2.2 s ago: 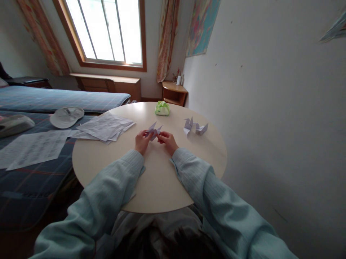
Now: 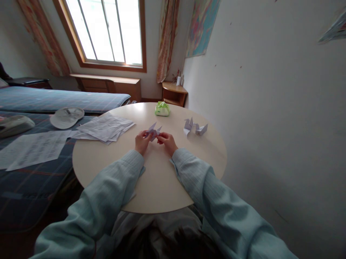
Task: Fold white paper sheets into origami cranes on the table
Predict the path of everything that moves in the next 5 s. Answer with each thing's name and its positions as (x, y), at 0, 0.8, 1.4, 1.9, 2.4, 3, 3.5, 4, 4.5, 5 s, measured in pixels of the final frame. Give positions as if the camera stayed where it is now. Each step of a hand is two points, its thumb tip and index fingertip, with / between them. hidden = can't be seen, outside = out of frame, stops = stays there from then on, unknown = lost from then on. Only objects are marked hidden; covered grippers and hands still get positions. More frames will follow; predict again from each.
right hand: (156, 137)/(156, 137) (155, 139)/(155, 140) (154, 139)/(154, 140) (155, 140)/(155, 141) (156, 134)/(154, 140) (164, 127)/(155, 141) (165, 126)/(157, 141) (164, 127)/(156, 141) (164, 127)/(156, 140) (161, 135)/(155, 140)

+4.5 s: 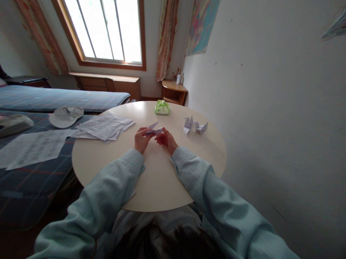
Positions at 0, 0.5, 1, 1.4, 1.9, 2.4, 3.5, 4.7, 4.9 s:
right hand: (164, 126)/(156, 139) (161, 134)/(155, 139) (161, 134)/(155, 139) (158, 130)/(154, 138) (155, 134)/(156, 136) (155, 134)/(156, 134) (157, 136)/(155, 135) stops

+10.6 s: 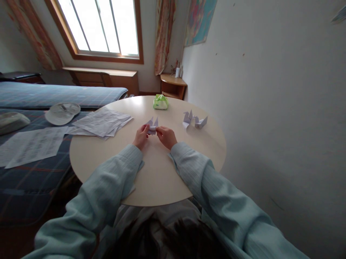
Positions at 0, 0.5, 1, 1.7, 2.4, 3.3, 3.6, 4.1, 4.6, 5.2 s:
left hand: (150, 125)/(151, 128) (155, 130)/(153, 126) (151, 133)/(152, 130) stops
right hand: (157, 131)/(153, 131) (158, 128)/(157, 126) (166, 128)/(161, 123) (165, 129)/(158, 123) (161, 130)/(154, 126) (162, 131)/(154, 128) (162, 131)/(154, 128) (161, 131)/(154, 128) stops

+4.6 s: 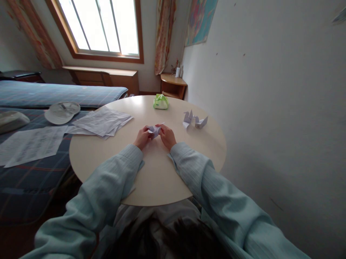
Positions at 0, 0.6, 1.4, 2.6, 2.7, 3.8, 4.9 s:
right hand: (160, 130)/(154, 126) (161, 129)/(155, 125) (160, 129)/(155, 126) (159, 129)/(155, 127) (160, 129)/(155, 127) (159, 130)/(155, 128) (159, 129)/(155, 134)

